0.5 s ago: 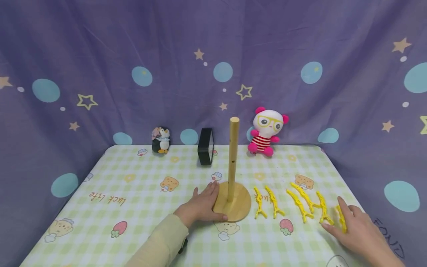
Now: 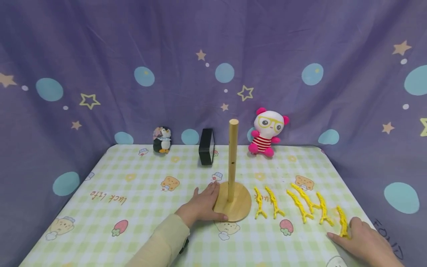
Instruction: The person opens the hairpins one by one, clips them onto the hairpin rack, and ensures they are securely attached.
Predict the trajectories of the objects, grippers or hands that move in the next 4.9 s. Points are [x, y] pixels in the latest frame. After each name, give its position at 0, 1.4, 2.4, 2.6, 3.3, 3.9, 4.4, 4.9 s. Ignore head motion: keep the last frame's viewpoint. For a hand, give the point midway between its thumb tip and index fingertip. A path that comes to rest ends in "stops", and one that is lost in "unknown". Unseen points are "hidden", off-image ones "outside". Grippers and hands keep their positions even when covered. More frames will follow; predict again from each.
yellow hairpin: [342, 220] [307, 183] [258, 183] [251, 185] [232, 192] stops
right hand: [335, 237] [308, 193] [262, 189] [256, 190] [237, 192] [241, 192] [275, 197] [308, 206]

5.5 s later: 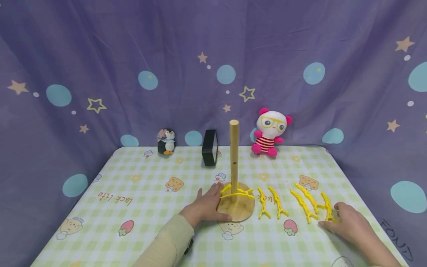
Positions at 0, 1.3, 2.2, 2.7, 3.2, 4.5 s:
yellow hairpin: [328, 208] [308, 182] [271, 180] [256, 184] [242, 187] [237, 191]
right hand: [322, 217] [307, 196] [274, 187] [258, 188] [247, 188] [245, 191]

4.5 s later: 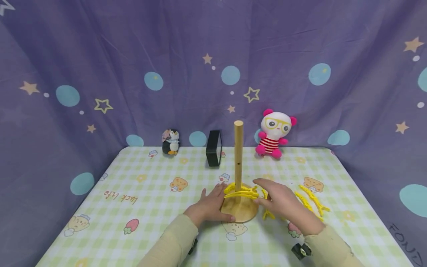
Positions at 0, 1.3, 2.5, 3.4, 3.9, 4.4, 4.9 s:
yellow hairpin: [314, 198] [314, 198] [314, 198] [307, 184] [282, 179] [264, 181] [247, 185]
right hand: [249, 192] [316, 205] [313, 211] [308, 191] [287, 185] [268, 186] [251, 186]

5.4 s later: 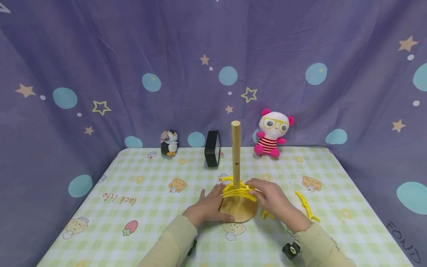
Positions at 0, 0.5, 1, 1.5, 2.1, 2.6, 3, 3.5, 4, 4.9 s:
yellow hairpin: [306, 205] [306, 205] [306, 205] [306, 205] [306, 205] [306, 206] [305, 205] [304, 203] [296, 186] [265, 178]
right hand: [243, 189] [248, 187] [266, 193] [285, 196] [300, 205] [302, 217] [302, 220] [303, 216] [297, 196] [270, 183]

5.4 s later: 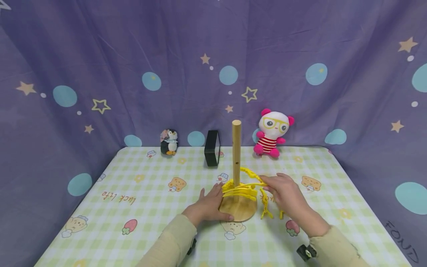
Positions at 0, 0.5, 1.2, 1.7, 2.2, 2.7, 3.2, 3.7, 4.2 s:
yellow hairpin: [252, 180] [240, 184] stops
yellow hairpin: [282, 213] [282, 213] [282, 213] [282, 213] [282, 213] [279, 201] stops
right hand: [257, 183] [246, 184] [247, 183] [267, 191] [272, 203] [274, 212] stops

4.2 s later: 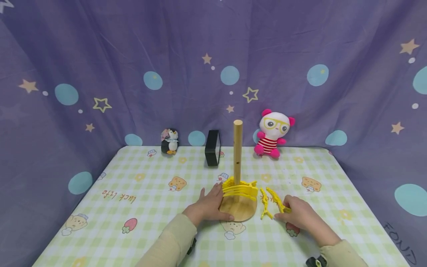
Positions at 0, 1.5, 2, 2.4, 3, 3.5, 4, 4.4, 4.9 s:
yellow hairpin: [277, 200] [275, 175] [264, 175] [252, 178] [239, 181] stops
right hand: [275, 213] [276, 181] [271, 181] [258, 181] [243, 183] [246, 179] [258, 193] [259, 203] [260, 213]

